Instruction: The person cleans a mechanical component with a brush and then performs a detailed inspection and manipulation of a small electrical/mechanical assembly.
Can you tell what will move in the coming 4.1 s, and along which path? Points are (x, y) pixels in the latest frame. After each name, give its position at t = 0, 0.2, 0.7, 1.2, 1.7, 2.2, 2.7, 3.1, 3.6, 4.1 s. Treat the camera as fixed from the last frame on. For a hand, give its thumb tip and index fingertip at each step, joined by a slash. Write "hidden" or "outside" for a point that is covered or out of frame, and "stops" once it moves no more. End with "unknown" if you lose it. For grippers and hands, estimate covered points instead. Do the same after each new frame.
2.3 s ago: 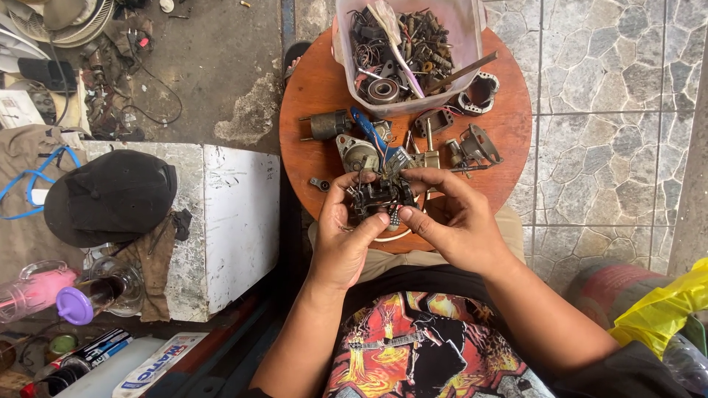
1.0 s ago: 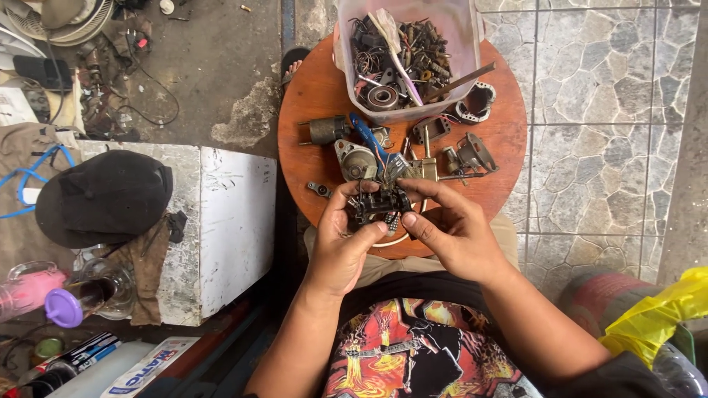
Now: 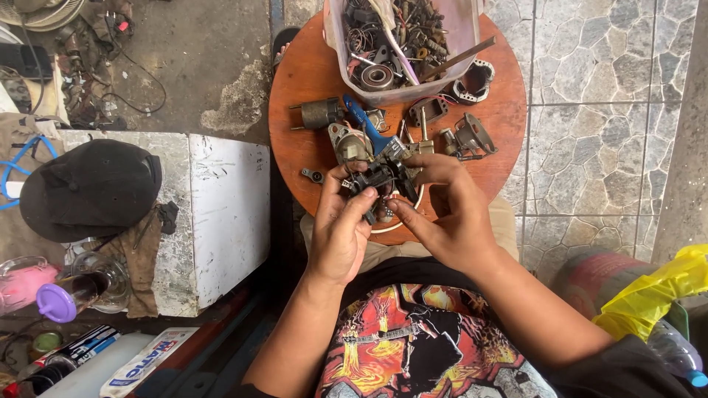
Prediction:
small black electrical assembly with wires: (382, 179) (378, 174) (377, 178) (373, 179) (376, 195) (378, 193) (375, 203) stops
left hand: (372, 192)/(364, 166) (366, 186)/(355, 165) (375, 189)/(362, 169) (362, 187)/(353, 168) (383, 208)/(359, 173) (387, 217)/(371, 175) (398, 224)/(372, 170) (397, 220)/(372, 172) (396, 221)/(375, 172) (394, 217)/(375, 178)
right hand: (393, 200)/(409, 168) (389, 197)/(395, 186) (394, 194)/(397, 186) (391, 201)/(390, 194) (402, 211)/(395, 178) (410, 203)/(401, 175) (407, 206)/(396, 180) (407, 211)/(395, 191) (405, 211)/(400, 182) (402, 214)/(400, 182)

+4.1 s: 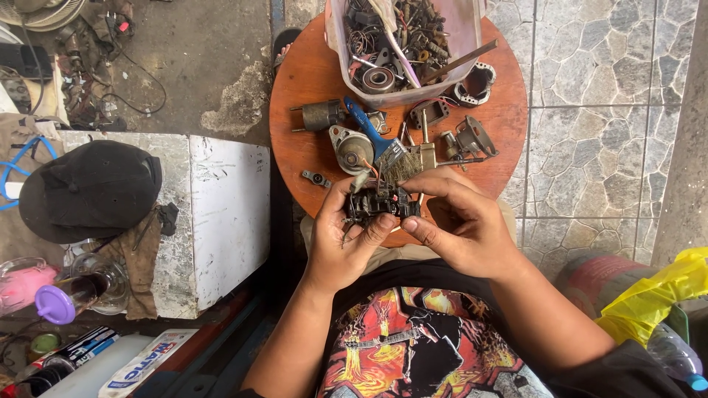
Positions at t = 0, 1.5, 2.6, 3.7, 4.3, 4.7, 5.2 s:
small black electrical assembly with wires: (381, 203) (379, 204) (376, 219) (369, 214) (364, 206) (368, 204) (368, 199)
left hand: (397, 220)/(377, 181) (386, 216)/(374, 189) (388, 226)/(361, 172) (374, 209)/(367, 177) (383, 212)/(360, 175) (383, 210)/(361, 172) (378, 202)/(362, 169)
right hand: (404, 217)/(402, 185) (404, 216)/(400, 185) (409, 209)/(403, 197) (414, 204)/(410, 191) (405, 204)/(401, 186) (398, 201)/(398, 195) (395, 200)/(392, 190)

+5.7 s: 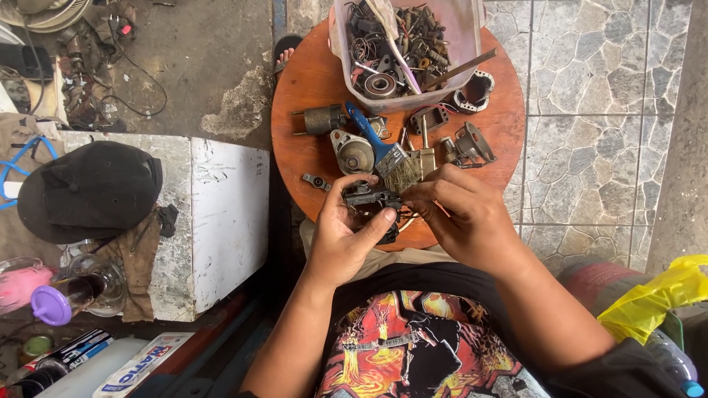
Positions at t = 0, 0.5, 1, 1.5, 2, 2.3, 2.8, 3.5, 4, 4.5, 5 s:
small black electrical assembly with wires: (373, 205) (370, 208) (369, 209) (364, 209) (366, 214) (356, 207) (389, 222) (380, 193) (377, 200) (362, 198) (364, 205)
left hand: (393, 216)/(375, 179) (382, 216)/(365, 177) (384, 218)/(367, 182) (380, 216)/(360, 187) (373, 221)/(361, 189) (367, 212)/(353, 180) (382, 229)/(376, 187) (378, 213)/(370, 178) (383, 212)/(374, 183) (365, 203)/(358, 180) (359, 207)/(360, 182)
right hand: (411, 194)/(405, 199) (405, 203)/(398, 200) (397, 209)/(396, 203) (398, 203)/(397, 199) (390, 210)/(391, 206) (407, 191)/(406, 164) (406, 194)/(404, 179) (397, 208)/(397, 176) (393, 218)/(399, 185) (394, 209)/(389, 177) (417, 190)/(424, 142)

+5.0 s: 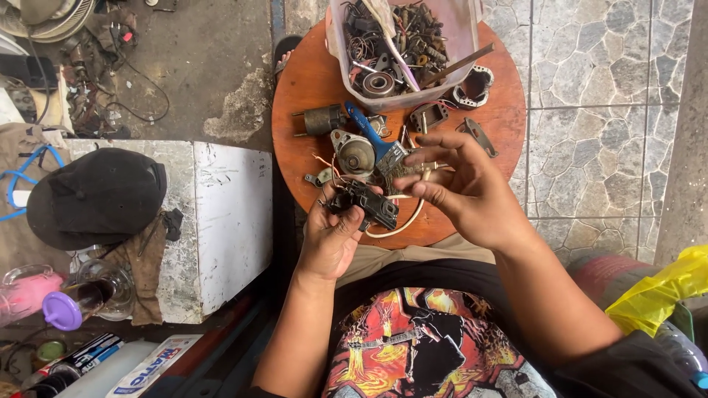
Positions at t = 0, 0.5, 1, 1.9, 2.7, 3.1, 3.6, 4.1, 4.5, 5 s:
small black electrical assembly with wires: (364, 203) (371, 208) (376, 219) (380, 229) (381, 220) (398, 224) (402, 238) (392, 239) (374, 265) (365, 277)
left hand: (359, 206)/(359, 181) (386, 221)/(371, 188) (388, 219)/(381, 190) (385, 216)/(388, 206) (389, 222)/(384, 201) (390, 213)/(388, 202) (380, 211)/(381, 204) (374, 207)/(381, 200) (385, 219)/(394, 214) (395, 233)/(401, 231)
right hand: (416, 187)/(421, 139) (420, 186)/(415, 171) (401, 203)/(395, 179) (389, 205)/(391, 199) (397, 205)/(400, 200) (398, 203)/(403, 205) (388, 210)/(400, 212) (386, 219)/(395, 213) (404, 211)/(399, 213) (402, 225)/(404, 225)

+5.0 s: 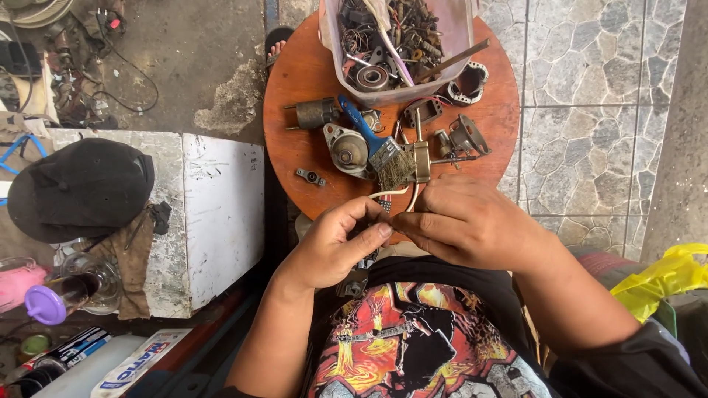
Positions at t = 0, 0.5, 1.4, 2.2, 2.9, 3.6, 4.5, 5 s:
small black electrical assembly with wires: (356, 274) (367, 226) (369, 261) (362, 235) (357, 213) (347, 210) (354, 217) (353, 218)
left hand: (387, 230)/(394, 228) (392, 223)/(390, 218) (379, 213)/(387, 213) (376, 208)/(384, 205) (386, 208)/(385, 203) (370, 196)/(374, 194) (380, 207)/(380, 204) (384, 211)/(377, 207)
right hand: (395, 222)/(397, 222) (404, 218)/(410, 217) (402, 207)/(397, 210) (394, 205)/(399, 210) (395, 199)/(395, 199) (411, 194)/(420, 142) (400, 202)/(397, 206) (396, 204)/(397, 201)

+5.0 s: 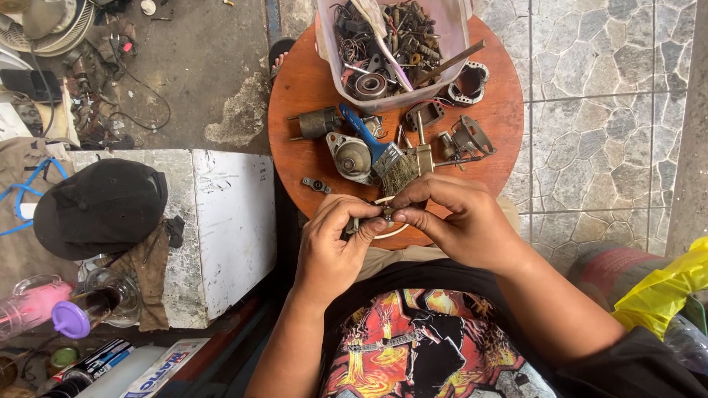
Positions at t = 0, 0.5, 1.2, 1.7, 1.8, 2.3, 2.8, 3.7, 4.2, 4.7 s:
small black electrical assembly with wires: (352, 227) (352, 230) (355, 224) (371, 226) (388, 223) (387, 234) (382, 241) stops
left hand: (382, 218)/(376, 214) (382, 217)/(376, 215) (387, 227)/(373, 213) (405, 243)/(384, 200) (402, 237)/(390, 201) (387, 228)/(387, 214) (383, 225)/(386, 216) (383, 223)/(378, 216) (383, 223)/(380, 219) (380, 230)/(377, 219)
right hand: (393, 211)/(394, 208) (391, 215)/(389, 216) (395, 217)/(386, 202) (396, 226)/(391, 221) (405, 212)/(403, 206) stops

